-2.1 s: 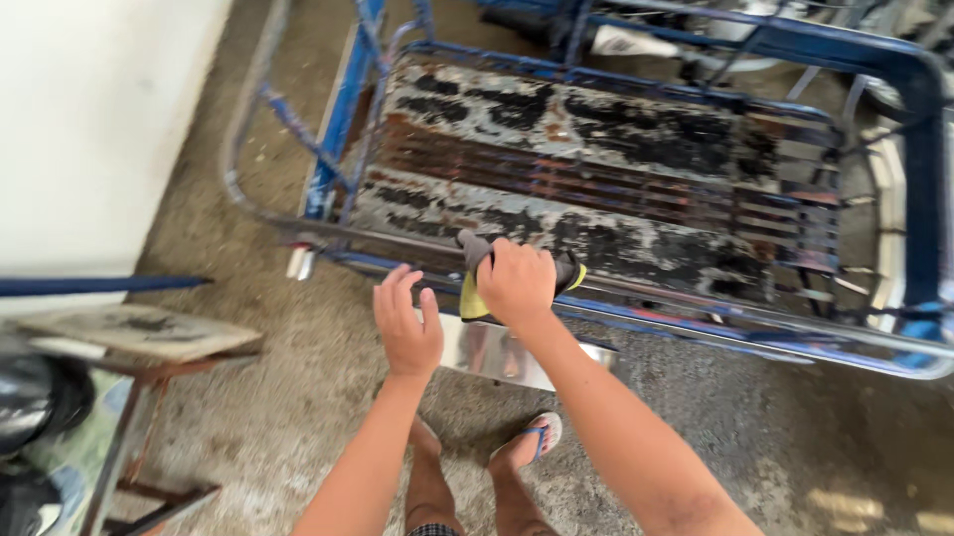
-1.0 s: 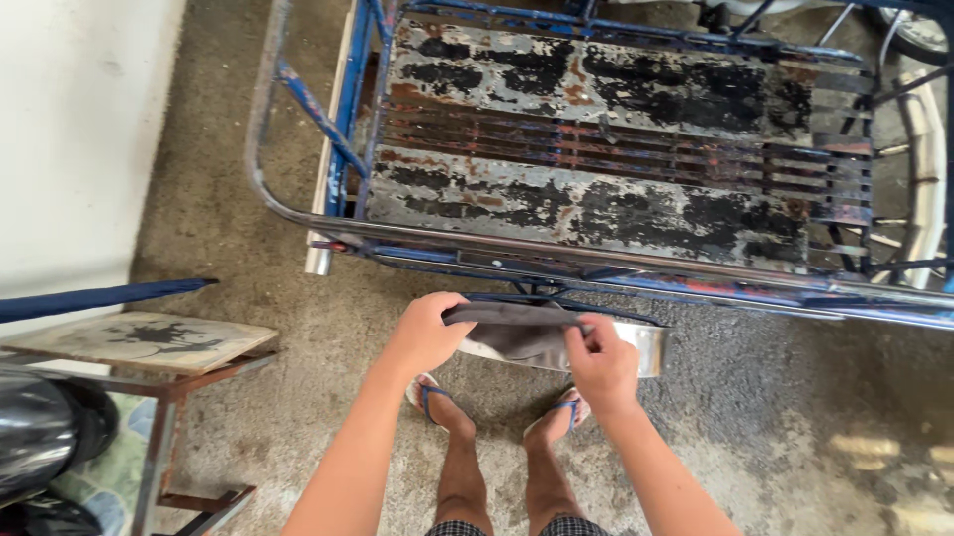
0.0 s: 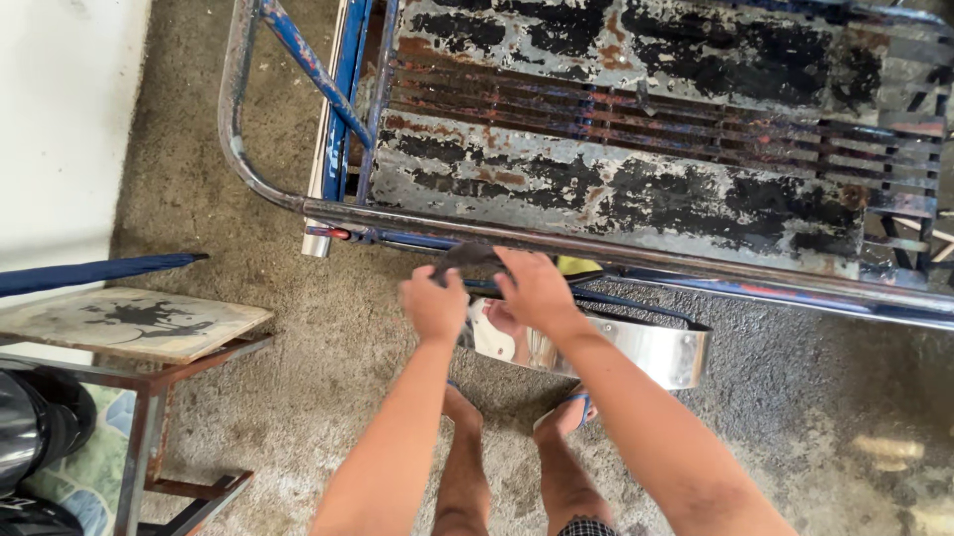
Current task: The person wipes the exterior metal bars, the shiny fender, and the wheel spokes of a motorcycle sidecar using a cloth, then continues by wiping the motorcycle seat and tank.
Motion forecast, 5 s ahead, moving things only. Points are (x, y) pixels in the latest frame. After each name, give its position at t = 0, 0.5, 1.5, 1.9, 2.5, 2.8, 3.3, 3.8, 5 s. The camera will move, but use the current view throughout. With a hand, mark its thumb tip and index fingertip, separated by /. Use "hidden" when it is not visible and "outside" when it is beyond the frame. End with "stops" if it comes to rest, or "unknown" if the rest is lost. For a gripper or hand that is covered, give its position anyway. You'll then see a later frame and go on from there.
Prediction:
yellow-green and gray cloth: (492, 268) (547, 268) (471, 253) (477, 260) (577, 285) (605, 283) (604, 288) (696, 286) (584, 480)
left hand: (453, 270)/(435, 272) (522, 256)/(526, 261) (406, 234)/(415, 234) (403, 238)/(459, 223) (506, 268)/(557, 254) (559, 257)/(602, 251) (572, 270)/(595, 265) (627, 272)/(628, 273) outside/(473, 515)
right hand: (498, 279)/(499, 248) (563, 287)/(567, 258) (455, 303)/(432, 261) (535, 290)/(539, 276) (611, 311)/(620, 300) (626, 289)/(621, 291) (629, 281)/(616, 275) (711, 278)/(706, 264) (577, 456)/(606, 406)

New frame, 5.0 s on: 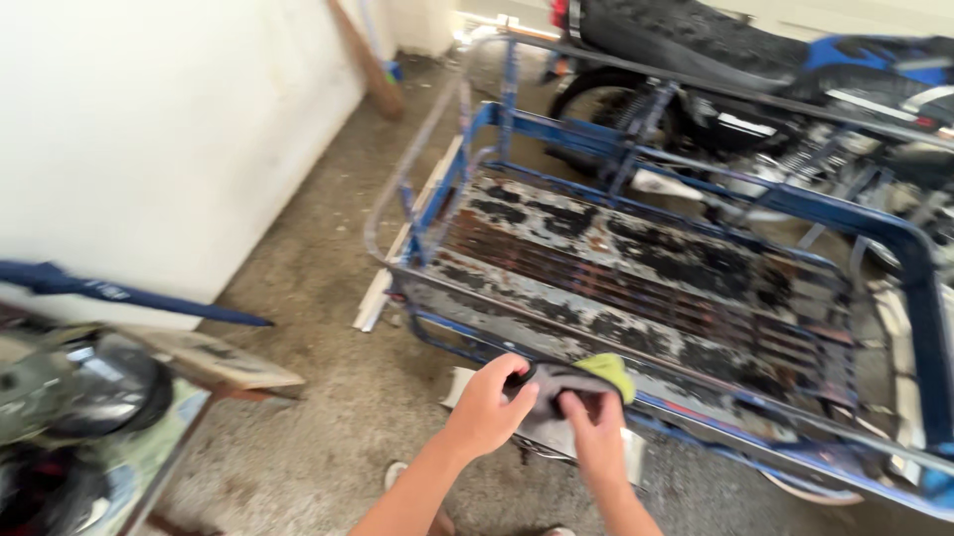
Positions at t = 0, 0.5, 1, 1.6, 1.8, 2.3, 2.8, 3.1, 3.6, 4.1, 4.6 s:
yellow-green and gray cloth: (569, 387) (426, 274) (376, 207) (433, 141) (456, 120) (466, 88) (465, 71) (465, 63) (483, 43) (514, 68) (513, 50)
left hand: (532, 390)/(523, 375) (380, 304)/(372, 299) (340, 270)/(334, 265) (389, 178)/(392, 179) (396, 166)/(397, 167) (393, 124)/(395, 126) (362, 88)/(367, 93) (375, 75)/(381, 80) (423, 51)/(429, 54) (465, 48)/(475, 44) (472, 29)/(490, 36)
right hand: (565, 397)/(580, 381) (408, 283)/(452, 261) (363, 228)/(383, 211) (413, 158)/(427, 138) (438, 137)/(454, 115) (453, 104)/(466, 86) (457, 84)/(471, 67) (459, 75)/(471, 61) (466, 54)/(478, 45) (487, 62)/(503, 67) (495, 47)/(512, 49)

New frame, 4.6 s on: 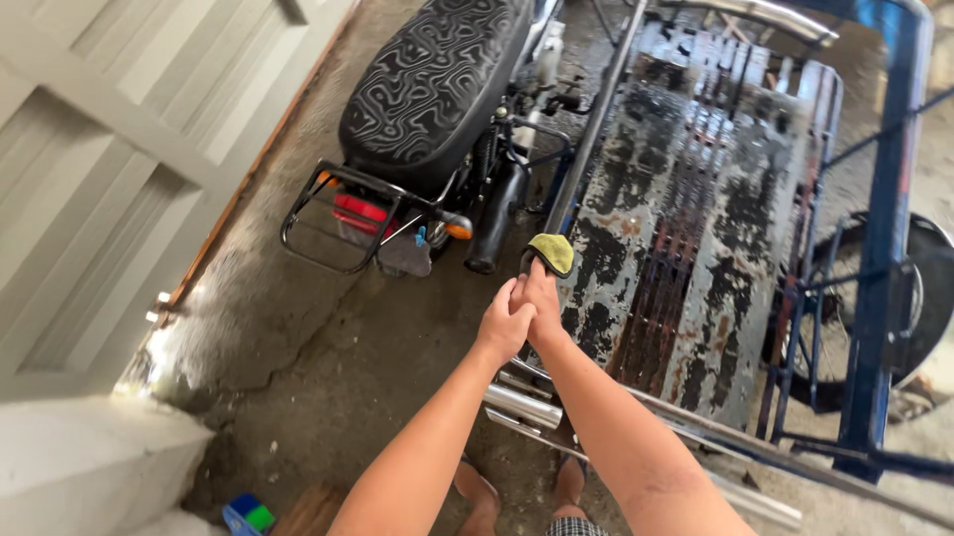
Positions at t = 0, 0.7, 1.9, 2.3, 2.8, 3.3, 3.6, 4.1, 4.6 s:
yellow-green and gray cloth: (549, 255) (585, 288) (589, 278) (592, 222) (587, 232) (619, 181) (622, 171) (594, 220) (611, 186)
left hand: (531, 308)/(514, 281) (531, 271)/(526, 258) (573, 206)/(577, 211) (603, 184)/(596, 185) (610, 179)/(604, 188) (612, 178)/(603, 196) (613, 176)/(603, 199) stops
right hand: (524, 278)/(538, 254) (614, 300)/(632, 288) (610, 270)/(605, 255) (586, 240)/(581, 215) (598, 235)/(593, 203) (639, 188)/(645, 187) (601, 191)/(602, 183) (575, 240)/(573, 243) (585, 215)/(598, 188)

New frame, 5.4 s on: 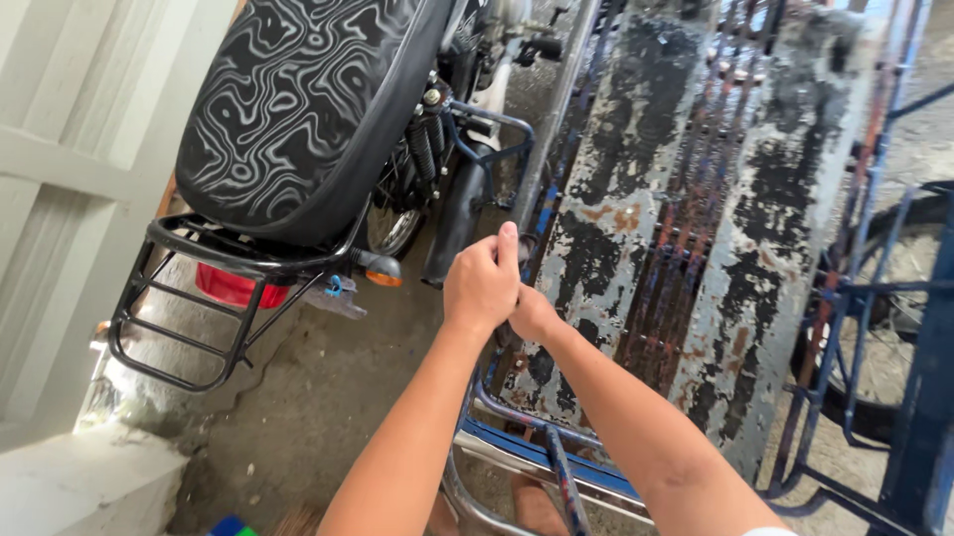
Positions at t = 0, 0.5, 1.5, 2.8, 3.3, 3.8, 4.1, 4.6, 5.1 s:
yellow-green and gray cloth: (526, 250) (497, 343) outside (555, 513) (534, 505) outside outside (442, 410) (422, 386)
left hand: (511, 225)/(509, 259) (421, 345)/(433, 332) outside (538, 528)/(554, 487) (528, 524)/(549, 497) (492, 529)/(494, 514) (409, 526)/(389, 507) (427, 404)/(408, 374) (408, 392)/(411, 373)
right hand: (504, 300)/(494, 281) (515, 341)/(512, 316) outside (557, 526)/(584, 518) (532, 518)/(548, 495) outside outside (464, 517)/(472, 509) (476, 525)/(476, 517)

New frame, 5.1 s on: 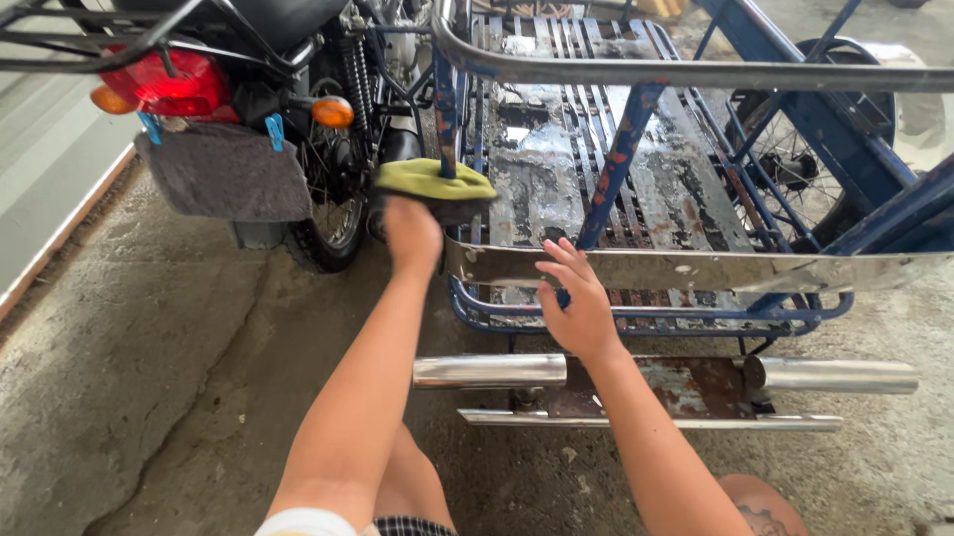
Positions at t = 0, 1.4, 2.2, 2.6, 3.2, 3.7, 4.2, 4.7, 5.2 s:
yellow-green and gray cloth: (432, 189) (487, 254) (549, 273) (587, 284) (665, 274) (717, 268) (701, 266) (794, 270) (796, 271)
left hand: (420, 197)/(418, 181) (444, 215)/(440, 207) (487, 269)/(478, 252) (551, 257)/(534, 232) (565, 229)/(563, 227) (567, 231)/(560, 233) (585, 243)/(562, 230) (601, 227)/(584, 214) (599, 221)/(573, 216)
right hand: (543, 283)/(540, 264) (513, 273)/(509, 268) (515, 288)/(540, 260) (554, 291)/(558, 266) (647, 253)/(671, 247) (704, 246)/(765, 260) (713, 240)/(765, 252) (806, 244)/(858, 249) (813, 244)/(852, 260)

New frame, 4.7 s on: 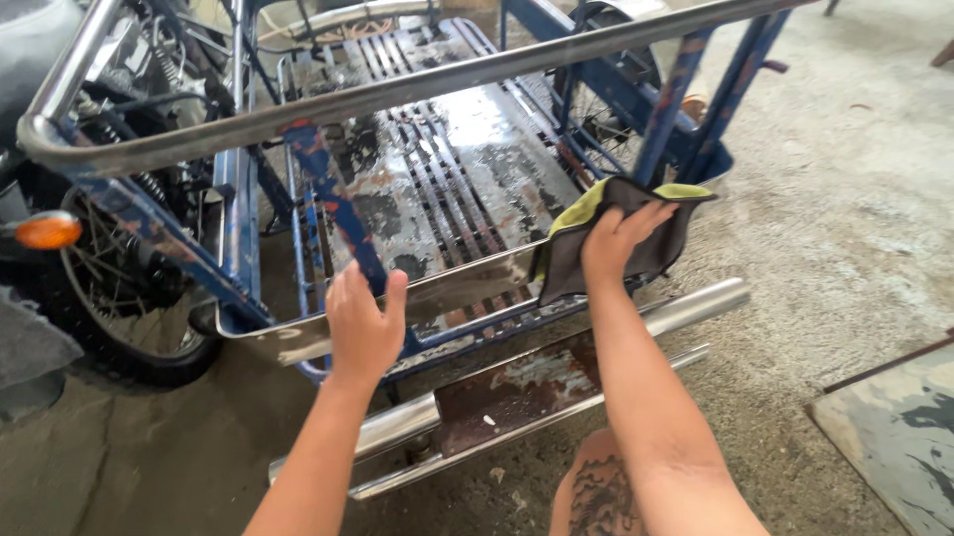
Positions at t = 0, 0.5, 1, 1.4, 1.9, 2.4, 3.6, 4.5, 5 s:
yellow-green and gray cloth: (619, 235) (623, 234) (685, 195) (688, 190) (640, 223) (605, 121) (406, 145) (402, 267) (566, 271)
left hand: (391, 273)/(373, 263) (393, 265)/(367, 267) (388, 256)/(375, 264) (388, 253)/(376, 263) (391, 251)/(362, 250) (392, 259)/(370, 259) (353, 325)/(326, 285) (363, 339)/(340, 302) (362, 336)/(344, 304)
right hand: (618, 209)/(661, 199) (625, 206)/(664, 209) (719, 163)/(737, 145) (711, 157)/(720, 141) (615, 187)/(623, 171) (586, 64)/(589, 52) (380, 97)/(370, 107) (383, 240)/(372, 259) (449, 340)/(453, 330)

